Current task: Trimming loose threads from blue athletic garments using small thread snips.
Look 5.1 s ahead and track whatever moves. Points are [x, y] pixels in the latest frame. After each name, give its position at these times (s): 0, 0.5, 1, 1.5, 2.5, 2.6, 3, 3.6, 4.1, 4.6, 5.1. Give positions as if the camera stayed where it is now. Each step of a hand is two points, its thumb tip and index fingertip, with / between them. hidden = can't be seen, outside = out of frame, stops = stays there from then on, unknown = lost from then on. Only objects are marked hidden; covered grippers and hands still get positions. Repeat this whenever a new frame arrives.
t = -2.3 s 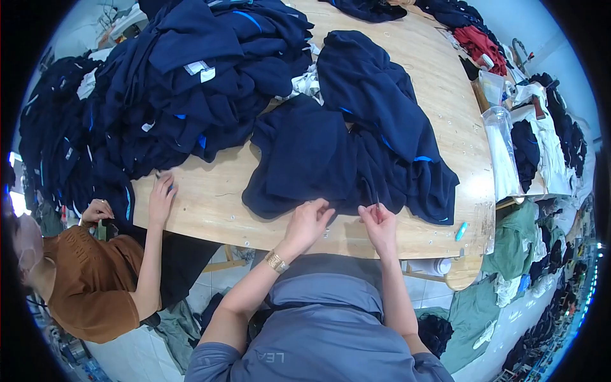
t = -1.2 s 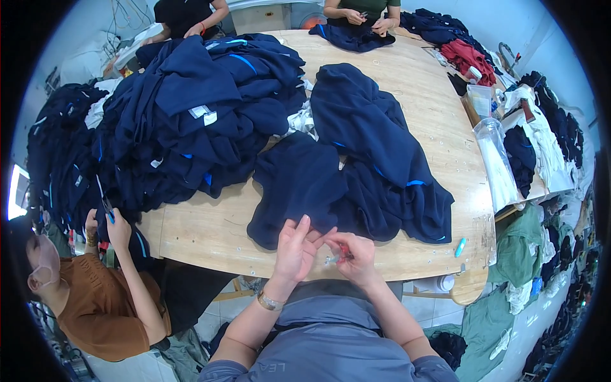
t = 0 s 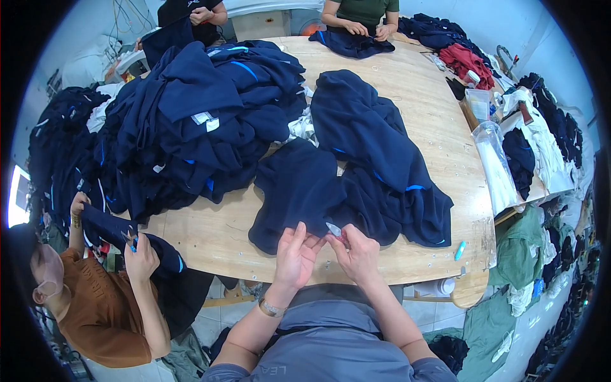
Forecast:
red-handled thread snips: [337, 233] [335, 235] [358, 223] [373, 212] [345, 239] [345, 239] [343, 242] [366, 221] [398, 216] [407, 214] [404, 217]
navy shorts with light blue stripes: [317, 199] [317, 199] [317, 199] [321, 212] [322, 209] [322, 209] [322, 205] [322, 210] stops
left hand: [299, 224]/[308, 222] [300, 226]/[308, 224] [309, 229]/[319, 222] [325, 228]/[325, 230] [320, 222]/[322, 219] [320, 221]/[323, 219] [316, 218]/[320, 217] [324, 218]/[324, 211] [288, 239]/[275, 227] [280, 226]/[286, 222] [283, 223]/[300, 216]
right hand: [328, 237]/[342, 241] [325, 240]/[342, 242] [340, 228]/[348, 228] [350, 228]/[362, 227] [334, 247]/[353, 246] [334, 247]/[354, 246] [333, 248]/[354, 248] [350, 225]/[354, 227] [379, 216]/[390, 225] [389, 214]/[398, 225] [386, 216]/[396, 226]

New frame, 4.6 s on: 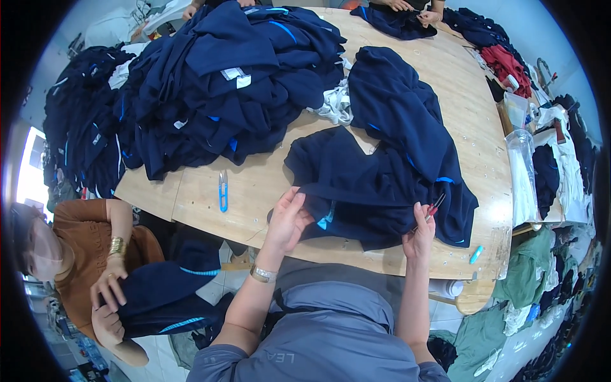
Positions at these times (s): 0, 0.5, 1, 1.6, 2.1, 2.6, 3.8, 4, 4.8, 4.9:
red-handled thread snips: [434, 206] [431, 208] [419, 225] [488, 225] [465, 230] [420, 221] [379, 227] [378, 227] [378, 224] [384, 222]
navy shorts with light blue stripes: [355, 189] [351, 188] [343, 188] [356, 195] [355, 229] stops
left hand: [303, 196]/[310, 193] [307, 193]/[326, 188] [355, 246]/[360, 240] [254, 169]/[258, 165] [290, 193]/[287, 182] [360, 224]/[355, 216] [361, 217]/[354, 199] [360, 216]/[352, 197] [357, 215]/[355, 200] [349, 209]/[349, 199]
right hand: [417, 202]/[424, 216] [413, 203]/[421, 216] [408, 214]/[412, 226] [476, 212]/[478, 222] [450, 224]/[460, 229] [403, 222]/[419, 225] [369, 231]/[387, 234] [368, 231]/[386, 233] [369, 229]/[387, 232] [374, 227]/[392, 231]

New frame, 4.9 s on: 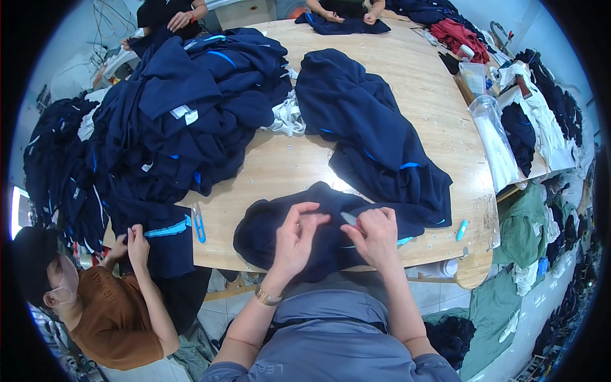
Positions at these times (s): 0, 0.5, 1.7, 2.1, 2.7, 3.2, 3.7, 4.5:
red-handled thread snips: [352, 222] [368, 207] [381, 208] [394, 196] [394, 197] [294, 199] [333, 199] [313, 237]
navy shorts with light blue stripes: [323, 234] [325, 231] [320, 232] [318, 233] [322, 228] [320, 227] [319, 236] [309, 230]
left hand: [313, 217]/[313, 208] [305, 216]/[291, 214] [277, 223]/[262, 209] [257, 234]/[249, 240] [236, 227]/[237, 230] [263, 215]/[267, 217] [288, 197]/[289, 202] [279, 191]/[283, 197]
right hand: [344, 229]/[363, 229] [349, 221]/[368, 216] [365, 230]/[377, 212] [376, 213]/[389, 205] [374, 211]/[386, 206] [278, 222]/[293, 209] [327, 208]/[338, 215] [309, 244]/[327, 241]

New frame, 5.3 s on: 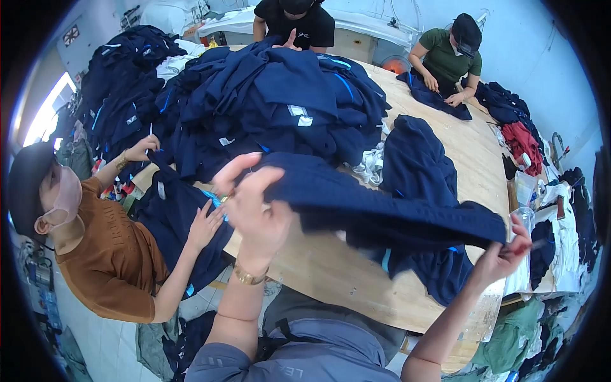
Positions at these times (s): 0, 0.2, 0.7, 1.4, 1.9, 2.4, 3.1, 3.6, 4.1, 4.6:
red-handled thread snips: [523, 247] [461, 257] [438, 267] [393, 280] [458, 268] [452, 268] [531, 85] [285, 13] [300, 48] [313, 42]
navy shorts with light blue stripes: [368, 210] [358, 209] [355, 231] [342, 241] [384, 240] [389, 253] [458, 152] [284, 74] [289, 79] [292, 81]
left hand: [273, 195]/[280, 172] [289, 243]/[294, 229] [284, 245]/[280, 244] [370, 315]/[382, 272] [412, 250]/[416, 198] [383, 250]/[390, 244] [344, 191]/[337, 194] [334, 191]/[329, 180] [248, 245]/[247, 238] [257, 261]/[256, 251]
right hand: [496, 230]/[505, 235] [446, 251]/[454, 255] [418, 269]/[427, 268] [374, 283]/[389, 278] [431, 276]/[441, 268] [423, 269]/[445, 257] [493, 71]/[509, 71] [272, 26]/[288, 26] [287, 48]/[292, 51] [296, 41]/[299, 44]

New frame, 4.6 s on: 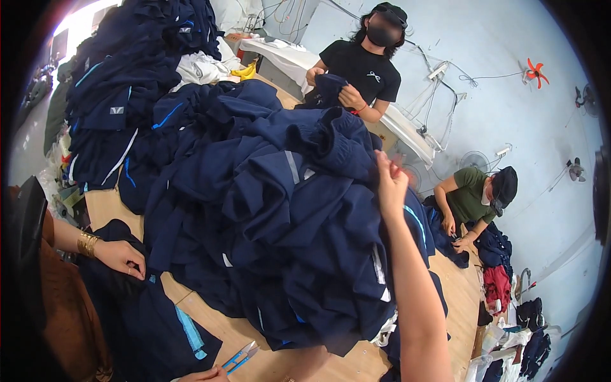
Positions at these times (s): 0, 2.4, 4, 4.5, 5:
red-handled thread snips: [397, 170] [418, 212] hidden hidden [490, 351]
navy shorts with light blue stripes: [339, 196] [354, 201] stops
navy shorts with royal blue stripes: [436, 296] [436, 296] [436, 296] [436, 296] [463, 356]
left hand: outside/[226, 377] [123, 329]/[123, 318] [337, 341]/[334, 323] [336, 337]/[333, 327] [327, 327]/[319, 323]
right hand: [380, 157]/[376, 158] [395, 208]/[403, 214] [359, 297]/[382, 310] [416, 344]/[422, 353] [487, 343]/[485, 358]

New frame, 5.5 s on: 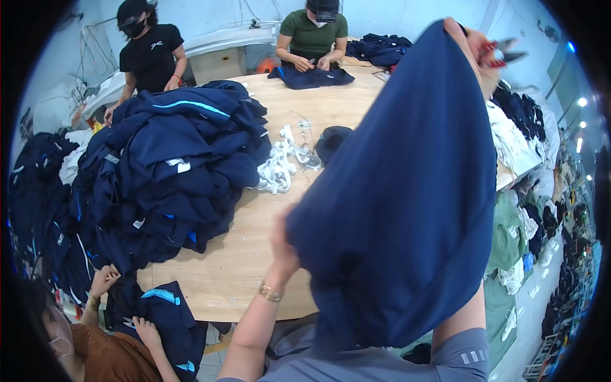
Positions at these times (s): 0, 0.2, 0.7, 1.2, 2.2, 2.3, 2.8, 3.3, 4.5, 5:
red-handled thread snips: [499, 53] [460, 123] [393, 207] [391, 216] [344, 262] [344, 262] [373, 244] [377, 248] [350, 240] [348, 239]
navy shorts with royal blue stripes: [406, 210] [344, 174] [314, 215] [310, 212] [318, 214] [318, 214] [313, 213] [318, 215] [315, 211] [315, 211]
left hand: [311, 230]/[287, 201] [240, 209]/[215, 188] [263, 273]/[254, 266] [298, 233]/[300, 239] [322, 252]/[324, 247] [322, 253]/[324, 247] [307, 253]/[314, 245] [345, 245]/[336, 234] [338, 227]/[338, 233] [339, 227]/[338, 233]
right hand: [449, 24]/[460, 53] [410, 62]/[413, 59] [377, 209]/[384, 214] [365, 214]/[369, 225] [339, 269]/[353, 269] [339, 268]/[352, 268] [367, 247]/[368, 256] [375, 250]/[369, 259] [346, 244]/[355, 248] [345, 244]/[354, 247]

